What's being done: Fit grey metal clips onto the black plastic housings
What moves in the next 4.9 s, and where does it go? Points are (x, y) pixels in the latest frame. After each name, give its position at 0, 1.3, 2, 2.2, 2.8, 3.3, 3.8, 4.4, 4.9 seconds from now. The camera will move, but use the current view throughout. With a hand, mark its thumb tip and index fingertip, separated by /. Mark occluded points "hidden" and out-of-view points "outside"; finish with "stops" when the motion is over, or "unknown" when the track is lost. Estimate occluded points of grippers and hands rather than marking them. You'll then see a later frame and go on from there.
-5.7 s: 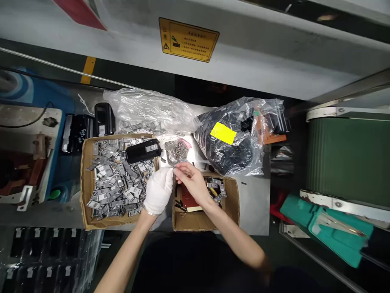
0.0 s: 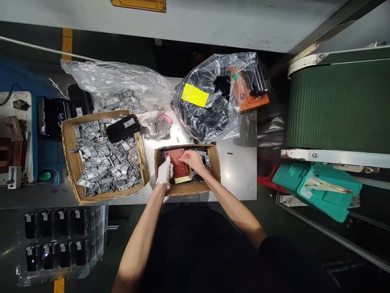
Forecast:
grey metal clip: hidden hidden hidden hidden (221, 176) (183, 164) stops
left hand: (168, 156)/(171, 165) (174, 168)/(166, 163) (200, 157)/(203, 152) (200, 157)/(204, 152) (197, 165)/(196, 160) (170, 170)/(172, 168) (169, 165)/(175, 157) (168, 165)/(171, 163) (170, 164)/(170, 162)
right hand: (178, 159)/(180, 161) (195, 159)/(191, 154) (202, 162)/(198, 160) (202, 166)/(199, 163) (223, 179)/(222, 167) (182, 160)/(178, 157) (183, 160)/(179, 159) (183, 160)/(180, 162) (187, 162)/(181, 161)

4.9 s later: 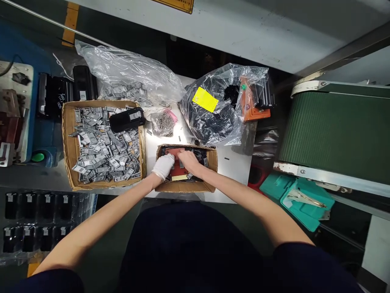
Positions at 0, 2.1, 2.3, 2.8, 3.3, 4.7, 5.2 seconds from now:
grey metal clip: (182, 164) (181, 163) (186, 177) (181, 219) (110, 199) hidden hidden
grey metal clip: hidden hidden (172, 170) (127, 235) (104, 241) hidden hidden
left hand: (170, 161)/(170, 159) (176, 161)/(174, 158) (166, 167)/(169, 161) (125, 211)/(122, 204) (103, 215)/(102, 216) unknown
right hand: (187, 161)/(181, 160) (182, 160)/(179, 160) (187, 174)/(185, 169) (185, 214)/(175, 185) (94, 219)/(106, 182) unknown

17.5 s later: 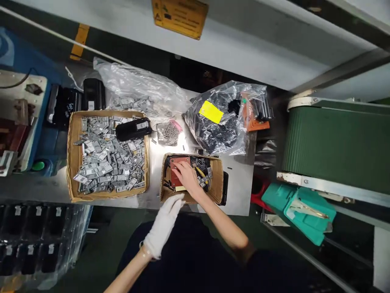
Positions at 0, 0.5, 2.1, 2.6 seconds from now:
left hand: (181, 200)/(184, 195) (177, 177)/(169, 171) (190, 190)/(192, 194) (190, 189)/(192, 187)
right hand: (173, 168)/(171, 164) (176, 170)/(175, 166) (198, 190)/(192, 184) (195, 189)/(191, 186)

